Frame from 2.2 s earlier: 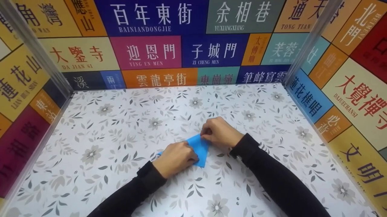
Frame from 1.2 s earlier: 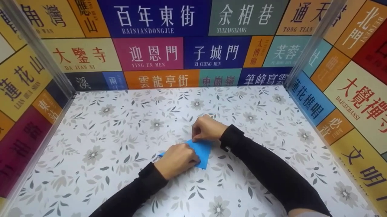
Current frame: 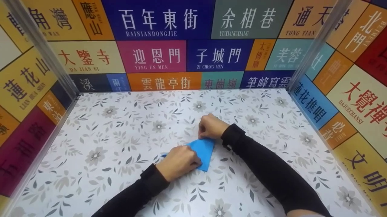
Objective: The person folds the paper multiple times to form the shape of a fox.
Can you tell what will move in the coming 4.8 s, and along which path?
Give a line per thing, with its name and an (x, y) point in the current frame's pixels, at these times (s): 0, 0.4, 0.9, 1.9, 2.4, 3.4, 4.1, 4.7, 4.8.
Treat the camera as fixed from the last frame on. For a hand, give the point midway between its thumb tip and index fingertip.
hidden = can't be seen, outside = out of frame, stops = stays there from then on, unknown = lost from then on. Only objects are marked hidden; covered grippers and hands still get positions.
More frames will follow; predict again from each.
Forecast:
blue folded paper: (201, 152) (201, 152) (201, 151) (201, 150) (201, 151) (196, 148) (193, 149) stops
left hand: (203, 163) (203, 163) (203, 163) (204, 162) (204, 162) (199, 156) (195, 137) (197, 130) (197, 130)
right hand: (203, 134) (206, 133) (212, 130) (221, 126) (215, 132) (207, 146) stops

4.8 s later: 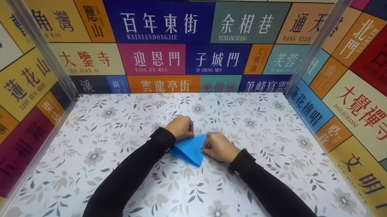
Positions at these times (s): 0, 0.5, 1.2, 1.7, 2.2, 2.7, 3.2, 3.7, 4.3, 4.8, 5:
left hand: (196, 132) (196, 133) (193, 133) (190, 134) (186, 135) (183, 136) (180, 138) (175, 139) (161, 142) stops

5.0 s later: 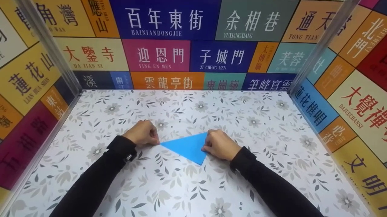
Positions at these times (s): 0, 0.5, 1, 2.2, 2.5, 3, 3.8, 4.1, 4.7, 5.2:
blue folded paper: (190, 147) (190, 147) (190, 147) (193, 147) (193, 147) (193, 147) (192, 144) (194, 140) (197, 131) (199, 133)
left hand: (162, 139) (162, 139) (172, 136) (192, 137) (191, 137) (190, 136) (190, 130) (190, 126) (194, 123) (198, 125)
right hand: (207, 147) (208, 147) (207, 147) (208, 146) (207, 146) (207, 145) (207, 137) (208, 131) (207, 123) (207, 125)

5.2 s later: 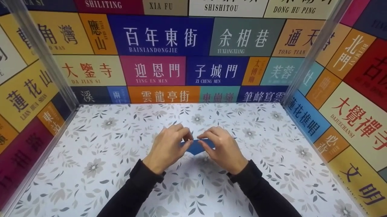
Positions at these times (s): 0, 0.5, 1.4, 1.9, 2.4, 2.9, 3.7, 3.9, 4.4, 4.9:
blue folded paper: (195, 146) (195, 146) (193, 147) (189, 143) (186, 140) (183, 137) (179, 131) (179, 131) (182, 134) (187, 138)
left hand: (194, 138) (196, 138) (195, 139) (189, 135) (184, 131) (180, 129) (174, 124) (175, 124) (179, 128) (185, 132)
right hand: (203, 138) (204, 139) (204, 140) (209, 135) (214, 132) (219, 128) (226, 123) (226, 123) (221, 124) (210, 130)

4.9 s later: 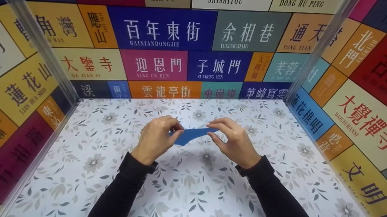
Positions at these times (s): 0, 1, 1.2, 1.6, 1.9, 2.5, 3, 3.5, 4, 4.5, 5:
blue folded paper: (188, 135) (195, 145) (196, 145) (198, 146) (199, 147) (199, 144) (202, 139) (206, 135) (206, 135) (204, 137) (201, 141)
left hand: (186, 128) (196, 136) (197, 137) (199, 137) (201, 138) (195, 134) (185, 128) (178, 124) stops
right hand: (212, 127) (204, 139) (204, 139) (205, 139) (205, 139) (209, 136) (214, 133) (220, 129) (220, 128) (218, 130) (213, 133)

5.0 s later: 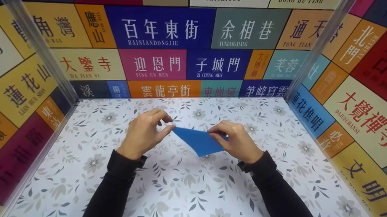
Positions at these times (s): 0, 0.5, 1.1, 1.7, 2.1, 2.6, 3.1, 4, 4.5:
blue folded paper: (200, 140) (194, 154) (193, 154) (194, 156) (195, 159) stops
left hand: (177, 122) (189, 138) (188, 139) (184, 143) (184, 144) (186, 155) (186, 163) stops
right hand: (213, 132) (204, 140) (207, 138) (209, 141) (210, 143) (208, 146) (208, 147) (202, 163) (201, 175)

